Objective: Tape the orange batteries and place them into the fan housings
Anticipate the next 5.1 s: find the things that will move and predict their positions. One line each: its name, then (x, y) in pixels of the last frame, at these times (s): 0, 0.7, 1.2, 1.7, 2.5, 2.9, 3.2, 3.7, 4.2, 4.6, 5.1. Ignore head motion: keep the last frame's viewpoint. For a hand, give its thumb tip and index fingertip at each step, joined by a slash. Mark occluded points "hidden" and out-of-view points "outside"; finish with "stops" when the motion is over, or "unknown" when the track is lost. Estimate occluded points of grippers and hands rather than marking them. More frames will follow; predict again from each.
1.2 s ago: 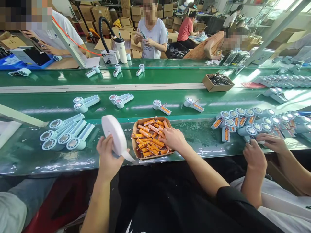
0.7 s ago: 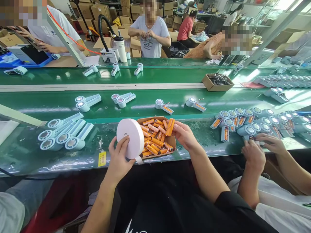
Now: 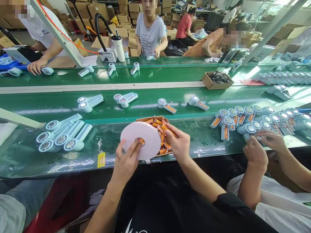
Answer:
white tape roll: (140, 141) (152, 139) (152, 137) (152, 137) (152, 137) (152, 137) (152, 138) (132, 129) (122, 132) (137, 137) (138, 134)
orange battery: (166, 129) (184, 115) (195, 111) (191, 98) (158, 103) (160, 101) (166, 99) stops
orange battery: hidden hidden hidden hidden hidden hidden hidden hidden (158, 124) (167, 123) (163, 129)
light blue fan housing: (128, 100) (128, 100) (135, 97) (152, 102) (155, 104) (156, 101) (161, 101) stops
left hand: (133, 153)/(142, 141) (153, 152)/(153, 139) (142, 105)/(139, 101) (143, 111)/(148, 107) (156, 106)/(155, 104) (158, 103)/(156, 101) (154, 146)/(156, 134) (133, 145)/(131, 132) (125, 146)/(120, 133) (131, 151)/(138, 138) (131, 146)/(142, 135)
right hand: (162, 131)/(162, 126) (187, 113)/(185, 112) (191, 119)/(193, 113) (187, 113)/(189, 108) (158, 110)/(156, 107) (159, 109)/(158, 107) (182, 128)/(180, 134) (154, 159)/(153, 161) (159, 128)/(158, 125) (166, 127)/(169, 122) (159, 137)/(158, 128)

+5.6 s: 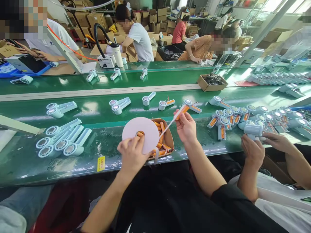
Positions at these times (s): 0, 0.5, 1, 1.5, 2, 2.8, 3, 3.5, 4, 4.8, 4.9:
white tape roll: (140, 135) (153, 141) (152, 137) (142, 137) stops
orange battery: (182, 112) (182, 118) (181, 121) (167, 127) (165, 133) (175, 138) (182, 124) (186, 108) (164, 105) hidden hidden
light blue fan housing: (148, 98) (148, 98) (148, 98) (148, 98) (148, 98) (148, 98) (166, 94) (159, 108) (161, 109) (165, 106) (164, 107)
left hand: (150, 150)/(146, 137) (153, 152)/(155, 141) (149, 149)/(156, 139) (148, 150)/(148, 133) (159, 136)/(159, 132) (169, 128)/(168, 133) (172, 105)/(169, 104) (155, 114)/(156, 113) (161, 109)/(160, 108) (161, 109)/(162, 106) (153, 120)/(153, 118)
right hand: (176, 117)/(177, 115) (179, 119)/(181, 117) (173, 125)/(176, 121) (163, 130)/(165, 118) (157, 148)/(155, 132) (163, 144)/(157, 140) (175, 128)/(167, 125) (183, 113)/(181, 111) (164, 110)/(162, 108) (161, 113)/(162, 112) (162, 114)/(163, 112)

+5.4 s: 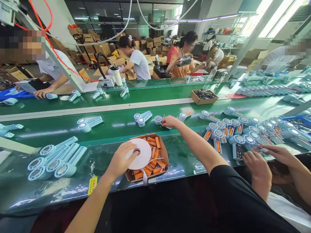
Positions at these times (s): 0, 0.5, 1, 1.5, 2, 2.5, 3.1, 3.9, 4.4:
white tape roll: (137, 153) (141, 155) (141, 155) (136, 155) (130, 152) (103, 149) (128, 151) (131, 159) (131, 159)
orange battery: hidden hidden hidden hidden hidden hidden (146, 146) (155, 138) (150, 149)
light blue fan housing: (162, 122) (165, 120) (168, 121) (175, 116) (169, 123) stops
left hand: (137, 148)/(139, 145) (162, 122)/(164, 119) (162, 123)/(166, 119) (156, 147)/(157, 140) (133, 169)/(132, 152) (117, 167)/(106, 155) (128, 170)/(127, 155) (128, 176)/(131, 162) (125, 173)/(133, 163)
right hand: (163, 127)/(162, 125) (165, 123)/(166, 125) (168, 123)/(166, 123) (176, 120)/(174, 117) (157, 154)/(155, 155) unknown

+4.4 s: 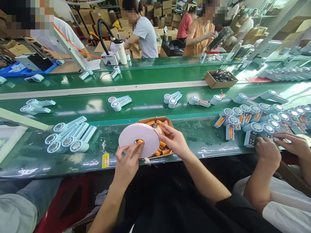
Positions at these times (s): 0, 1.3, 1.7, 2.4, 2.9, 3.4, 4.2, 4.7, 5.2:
white tape roll: (139, 140) (145, 140) (145, 140) (145, 140) (145, 140) (145, 140) (146, 139) (144, 129) (129, 130)
orange battery: (160, 131) (225, 126) (226, 129) (165, 103) (171, 104) (177, 105) stops
light blue fan housing: (175, 100) (184, 95) (174, 103) (162, 107) (162, 105) (172, 103) stops
light blue fan housing: (171, 96) (171, 96) (171, 96) (171, 96) (171, 96) (188, 92) (191, 122) stops
light blue fan housing: (121, 103) (121, 103) (121, 103) (121, 103) (121, 103) (127, 107) (112, 139) stops
light blue fan housing: (118, 99) (118, 99) (118, 99) (118, 99) (118, 99) (122, 102) (108, 130) stops
left hand: (135, 153)/(142, 144) (180, 106)/(181, 100) (166, 112)/(166, 109) (161, 108)/(159, 106) (160, 104)/(157, 101) (130, 115)/(126, 104) (144, 150)/(145, 144) (146, 152)/(143, 133) (137, 149)/(129, 133)
right hand: (158, 136)/(156, 126) (205, 134)/(209, 126) (212, 131)/(212, 127) (162, 111)/(161, 108) (163, 111)/(161, 111) (180, 100)/(177, 95) (164, 150)/(162, 145) (160, 161)/(155, 157) (161, 142)/(162, 139)

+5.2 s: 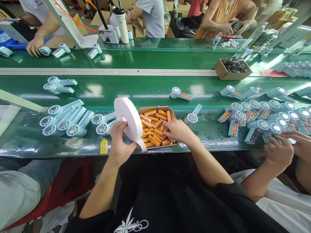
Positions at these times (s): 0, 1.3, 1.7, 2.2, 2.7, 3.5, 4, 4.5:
white tape roll: (128, 118) (148, 128) (148, 123) (168, 126) (170, 119) (178, 134) (154, 122) (154, 122)
orange battery: (165, 129) (188, 120) (194, 124) (221, 114) (247, 115) (239, 110) (250, 125) (245, 88)
light blue fan housing: (194, 115) (194, 115) (194, 115) (194, 115) (194, 115) (194, 115) (194, 113) (169, 99)
left hand: (136, 139)/(128, 122) (143, 143)/(150, 132) (144, 137)/(152, 128) (165, 133)/(166, 128) (175, 132)/(170, 117) (163, 144)/(180, 137) (202, 125)/(193, 119) (172, 101)/(170, 99)
right hand: (161, 133)/(162, 130) (170, 125)/(172, 114) (168, 128)/(166, 122) (210, 112)/(208, 112) (211, 118)/(212, 116) (231, 109)/(242, 107) (227, 126)/(239, 124) (206, 100)/(208, 94)

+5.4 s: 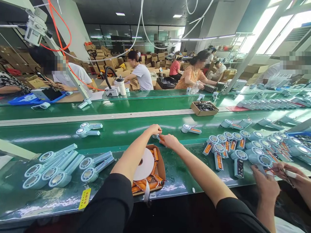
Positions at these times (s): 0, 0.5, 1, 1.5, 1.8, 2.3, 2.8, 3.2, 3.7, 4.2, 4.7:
white tape roll: (141, 164) (141, 164) (126, 163) (124, 167) (121, 166) (126, 168) (127, 168) (128, 169) (133, 172) (142, 168) (142, 168)
orange battery: (161, 138) (159, 140) (157, 143) stops
orange battery: hidden hidden (156, 155) (153, 154) (153, 159) (153, 166) (151, 164) (148, 164) (160, 154) (185, 163) (185, 151)
light blue fan housing: (158, 136) (159, 135) (153, 143) stops
light blue fan housing: (96, 170) (96, 170) (96, 170) (96, 170) (96, 170) (96, 170) (96, 170) (96, 170) (96, 170) (99, 170) (148, 136)
left hand: (162, 134)/(161, 132) (159, 134)/(159, 131) (130, 181)/(130, 163) (130, 186)/(126, 170) (130, 184)/(124, 168) (134, 186)/(128, 172) (132, 187)/(130, 171) (127, 186)/(132, 173) (143, 186)/(138, 173) (103, 171)/(104, 166) (140, 139)/(145, 138)
right hand: (160, 142)/(159, 138) (162, 142)/(161, 139) (159, 156)/(154, 157) (152, 149)/(149, 151) (148, 160)/(150, 157) (152, 159)/(154, 159) (147, 169)/(147, 160) (146, 166)/(146, 158) (161, 151)/(165, 147) (183, 166)/(193, 165) (185, 154)/(194, 154)

